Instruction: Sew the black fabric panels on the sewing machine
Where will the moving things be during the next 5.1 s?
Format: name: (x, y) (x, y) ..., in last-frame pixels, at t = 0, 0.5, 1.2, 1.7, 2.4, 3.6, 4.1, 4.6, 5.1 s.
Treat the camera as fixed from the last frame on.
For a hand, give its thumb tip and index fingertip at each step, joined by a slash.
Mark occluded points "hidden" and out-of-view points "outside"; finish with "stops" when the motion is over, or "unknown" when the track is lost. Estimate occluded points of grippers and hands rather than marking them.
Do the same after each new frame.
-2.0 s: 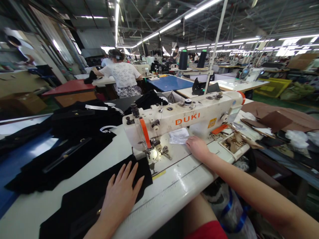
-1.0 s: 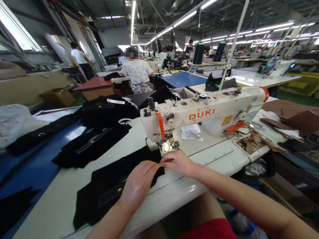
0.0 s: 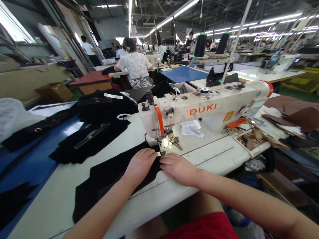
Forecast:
black fabric panel with zipper: (113, 181) (113, 179) (114, 179) (114, 178) (120, 170) (121, 165) (107, 183) (86, 140) (83, 140)
white label strip: (158, 154) (158, 154) (159, 154) (158, 154) (161, 148) (160, 144) (149, 159) (119, 118) (122, 116)
left hand: (153, 157)/(157, 157) (154, 157)/(158, 157) (154, 157)/(159, 156) (157, 165)/(160, 153) (159, 158)/(162, 149) (158, 151)/(160, 144) (145, 170)/(143, 151) (54, 170)/(63, 154) (87, 165)/(84, 152)
right hand: (162, 170)/(161, 169) (163, 170)/(161, 169) (163, 159)/(162, 159) (163, 157)/(163, 157) (163, 151)/(164, 152) (164, 149)/(165, 151) (165, 151)/(165, 153) (165, 152)/(163, 155) (166, 153)/(163, 156)

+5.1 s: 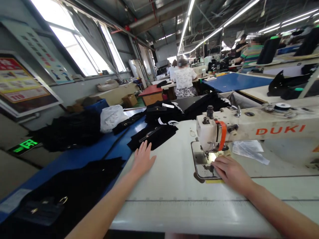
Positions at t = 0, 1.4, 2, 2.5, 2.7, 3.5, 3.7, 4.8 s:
black fabric panel with zipper: (52, 206) (166, 175) (175, 177) (172, 174) (172, 172) (172, 173) (173, 173) (171, 175)
white label strip: hidden hidden hidden hidden (246, 147) (248, 146) (251, 143) (203, 165)
left hand: (151, 154)/(149, 144) (188, 167)/(189, 169) (200, 182)/(200, 166) (201, 174)/(198, 159) (200, 172)/(197, 158) (201, 172)/(197, 158) (200, 171)/(198, 158) (198, 167)/(203, 169)
right hand: (215, 166)/(211, 168) (203, 188)/(199, 189) (218, 172)/(209, 163) (259, 155)/(255, 154) (259, 155)/(256, 156) (262, 149)/(257, 151) (266, 146)/(259, 146) (210, 185)/(204, 178)

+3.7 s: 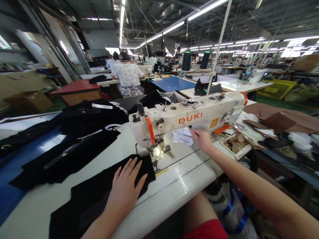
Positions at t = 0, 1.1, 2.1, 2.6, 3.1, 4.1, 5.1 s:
black fabric panel with zipper: (101, 197) (98, 201) (104, 195) (103, 195) (105, 195) (110, 189) (112, 179)
white label strip: (184, 133) (148, 167) (152, 165) (151, 165) (151, 165) (153, 163) (152, 157)
left hand: (145, 175)/(142, 162) (143, 172)/(148, 172) (147, 170)/(151, 171) (147, 170)/(151, 170) (149, 173)/(152, 167) (153, 175)/(155, 164) (153, 169)/(155, 158)
right hand: (192, 133)/(189, 135) (154, 185)/(149, 180) (156, 183)/(152, 181) (156, 183)/(152, 182) (155, 170)/(155, 169) (155, 162)/(154, 162) (157, 160)/(155, 161)

